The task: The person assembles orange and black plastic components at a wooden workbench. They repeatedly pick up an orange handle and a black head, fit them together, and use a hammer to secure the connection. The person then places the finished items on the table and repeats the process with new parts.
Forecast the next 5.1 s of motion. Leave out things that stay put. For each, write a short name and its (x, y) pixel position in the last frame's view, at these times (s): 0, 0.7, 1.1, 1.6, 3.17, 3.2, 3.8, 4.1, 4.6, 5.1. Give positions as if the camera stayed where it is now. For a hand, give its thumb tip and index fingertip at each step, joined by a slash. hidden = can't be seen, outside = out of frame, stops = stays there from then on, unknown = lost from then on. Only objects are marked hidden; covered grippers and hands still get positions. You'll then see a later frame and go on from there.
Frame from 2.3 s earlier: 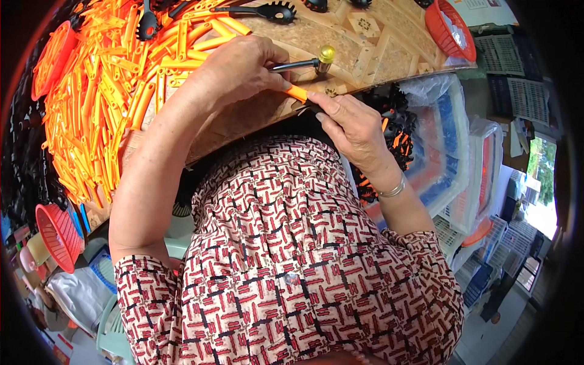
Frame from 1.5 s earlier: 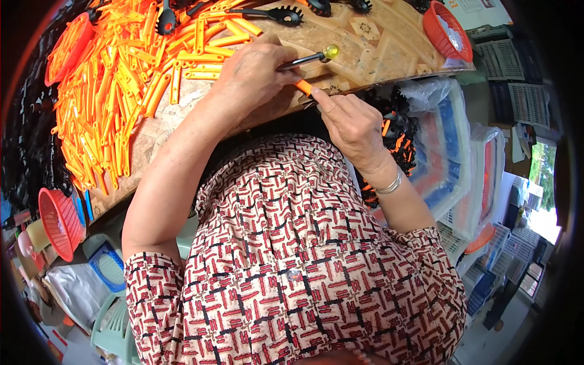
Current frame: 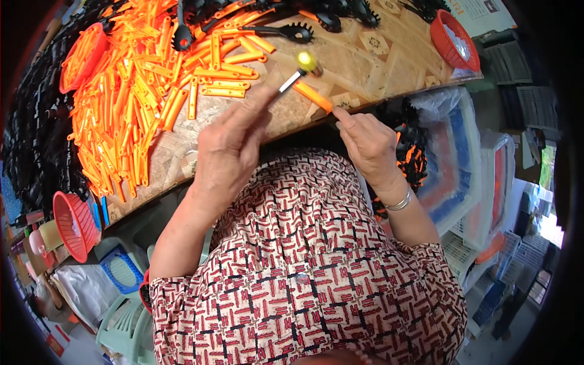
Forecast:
small mallet with yellow and black head: (285, 87) (282, 97) (194, 80) (209, 51) (316, 79) (317, 78) (288, 62) (282, 87) (298, 116) (199, 89)
black pasta server with orange handle: (330, 108) (330, 120) hidden hidden hidden hidden hidden hidden hidden hidden
black pasta server with orange handle: (271, 31) (271, 31) (271, 31) (284, 27) (327, 123) (327, 123) (327, 124) (326, 122) (325, 124) hidden
orange plastic handle half: hidden hidden hidden hidden (315, 110) (315, 111) (310, 104) (308, 101) (307, 102) hidden
left hand: (265, 120)/(274, 87) (258, 125)/(269, 95) (207, 102)/(203, 83) (213, 64)/(206, 61) (306, 97)/(303, 93) (305, 98)/(303, 92) (290, 90)/(289, 81) (268, 129)/(276, 87) (259, 154)/(286, 122) (210, 125)/(202, 98)
right hand: (345, 132)/(337, 114) (342, 136)/(337, 120) (378, 75)/(377, 67) (298, 35)/(304, 31) (327, 127)/(323, 138) (327, 126)/(323, 138) (325, 118)/(327, 140) (324, 118)/(324, 138) (323, 122)/(322, 137) (411, 127)/(413, 129)

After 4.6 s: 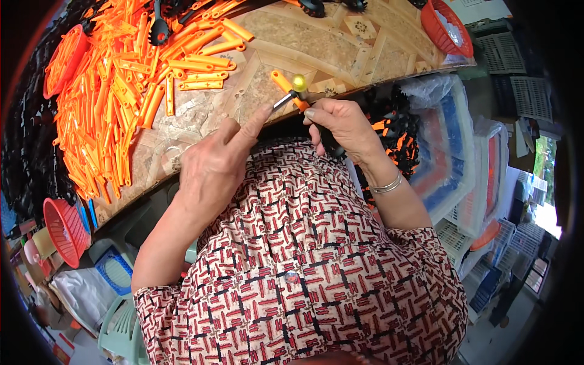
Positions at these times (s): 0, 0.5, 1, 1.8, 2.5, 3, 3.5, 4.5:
small mallet with yellow and black head: (278, 104) (174, 83) (165, 94) (231, 29) (304, 83) (281, 43) (282, 44) (270, 81)
black pasta server with orange handle: hidden hidden outside (294, 60) (315, 106) (314, 104) (312, 106) (307, 108)
orange plastic handle half: hidden hidden hidden (227, 75) (297, 112) (292, 91) stops
left hand: (240, 146)/(266, 111) (187, 120)/(177, 92) (183, 119)/(180, 101) (227, 45)/(215, 44) (295, 101)/(290, 89) (288, 74)/(282, 65) (289, 71)/(282, 66) (239, 117)/(253, 79)
right hand: (306, 109)/(306, 125) (401, 112)/(403, 114) (251, 4)/outside (301, 69)/(295, 48) (315, 116)/(319, 100) (311, 112)/(310, 96) (309, 114)/(310, 100) (304, 106)/(314, 106)

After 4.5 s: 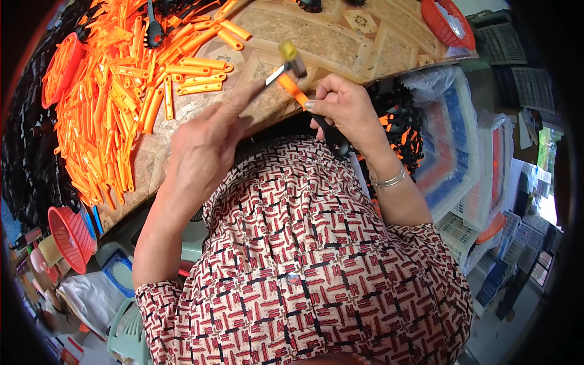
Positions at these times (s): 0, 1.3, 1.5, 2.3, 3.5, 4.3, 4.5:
small mallet with yellow and black head: (270, 80) (184, 98) (171, 100) (188, 39) (278, 54) (274, 64) (228, 59)
black pasta server with orange handle: hidden outside outside outside (302, 111) stops
orange plastic handle half: hidden (199, 88) (199, 88) (213, 62) (282, 85) (287, 92) (285, 88)
left hand: (239, 119)/(253, 79) (190, 132)/(181, 104) (181, 125)/(173, 102) (200, 58)/(188, 57) (280, 90)/(277, 80) (284, 89)/(275, 75) (244, 84)/(244, 66)
right hand: (307, 105)/(316, 104) outside outside (316, 4)/(317, 12) (305, 114)/(302, 122) (300, 110)/(305, 126) (299, 110)/(307, 128)

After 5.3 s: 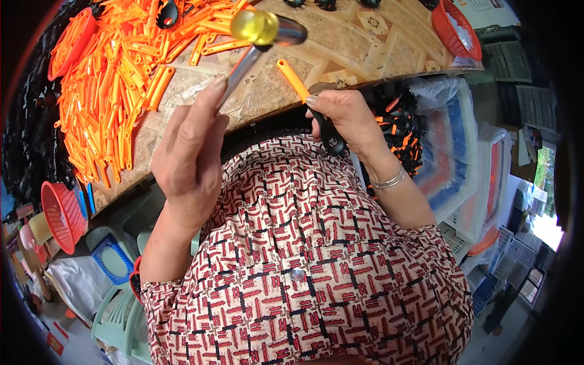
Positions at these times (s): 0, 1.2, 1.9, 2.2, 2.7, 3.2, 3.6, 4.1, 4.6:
small mallet with yellow and black head: (235, 77) (223, 36) (266, 35) (310, 57) (318, 63) (323, 67) (268, 55) (277, 96) (223, 55)
black pasta server with orange handle: hidden outside (323, 94) (325, 101) (322, 103) (321, 100) (317, 101) (316, 102) hidden
orange plastic handle half: hidden (236, 51) (279, 71) (311, 91) (311, 93) (313, 94) (302, 79) (298, 79) hidden
left hand: (231, 115)/(243, 77) (221, 54)/(213, 48) (272, 56)/(271, 62) (309, 78)/(304, 76) (308, 79)/(298, 75) (313, 80)/(307, 68) (259, 91)/(257, 52) (252, 123)/(272, 87) (221, 85)/(220, 62)
right hand: (308, 98)/(309, 117) outside (326, 96)/(326, 110) (324, 104)/(323, 119) (322, 101)/(316, 116) (320, 97)/(319, 118) (317, 95)/(317, 117) (316, 99)/(313, 116) (384, 45)/(387, 48)

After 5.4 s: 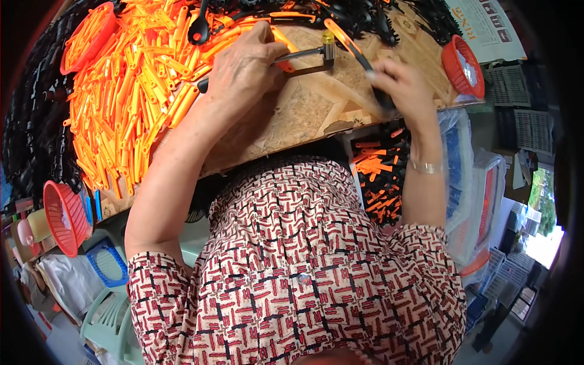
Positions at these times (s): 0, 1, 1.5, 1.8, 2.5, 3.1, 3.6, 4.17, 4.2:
small mallet with yellow and black head: (287, 57) (300, 76) (300, 65) (270, 92) (305, 98) (315, 96) (322, 105) (292, 104) (299, 114)
black pasta server with orange handle: (362, 60) (328, 137) (324, 132) (325, 134) (326, 135) (326, 136) (327, 138) (325, 134) (325, 134)
orange plastic handle half: (284, 65) (320, 112) (287, 107) (290, 105) (307, 120) (314, 122) (318, 126) (312, 110) (313, 111)
left hand: (277, 67)/(280, 51) (318, 96)/(311, 88) (293, 81)/(293, 66) (274, 115)/(264, 101) (297, 114)/(295, 105) (315, 115)/(308, 108) (315, 114)/(312, 102) (277, 116)/(301, 86) (280, 126)/(308, 98)
right hand: (367, 74)/(367, 77) (329, 142)/(318, 147) (327, 142)/(317, 149) (327, 142)/(316, 148) (329, 140)/(317, 147) (329, 141)/(317, 147) (329, 140)/(318, 149) (326, 130)/(323, 151) (325, 130)/(323, 151)

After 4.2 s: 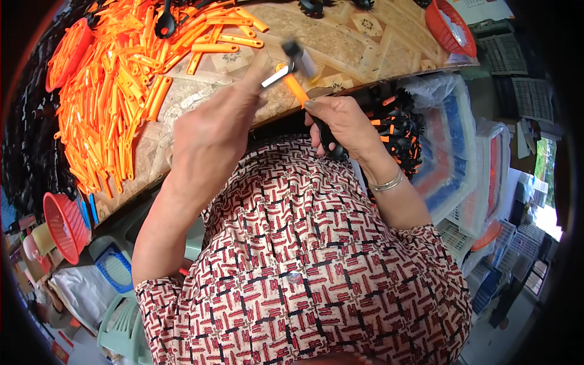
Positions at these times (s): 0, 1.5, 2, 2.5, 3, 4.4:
small mallet with yellow and black head: (268, 82) (178, 72) (243, 40) (220, 16) (251, 30) (280, 47)
black pasta server with orange handle: hidden outside outside (349, 47) (316, 106) (312, 107)
orange plastic handle half: hidden (220, 47) (234, 52) (228, 53) (284, 59) (295, 85)
left hand: (251, 98)/(274, 64) (203, 93)/(199, 74) (230, 54)/(224, 43) (230, 36)/(227, 33) (275, 45)/(270, 46) (250, 99)/(255, 53)
right hand: (308, 102)/(309, 125) outside outside (356, 47)/(337, 57) (315, 114)/(315, 124) (311, 101)/(311, 122)

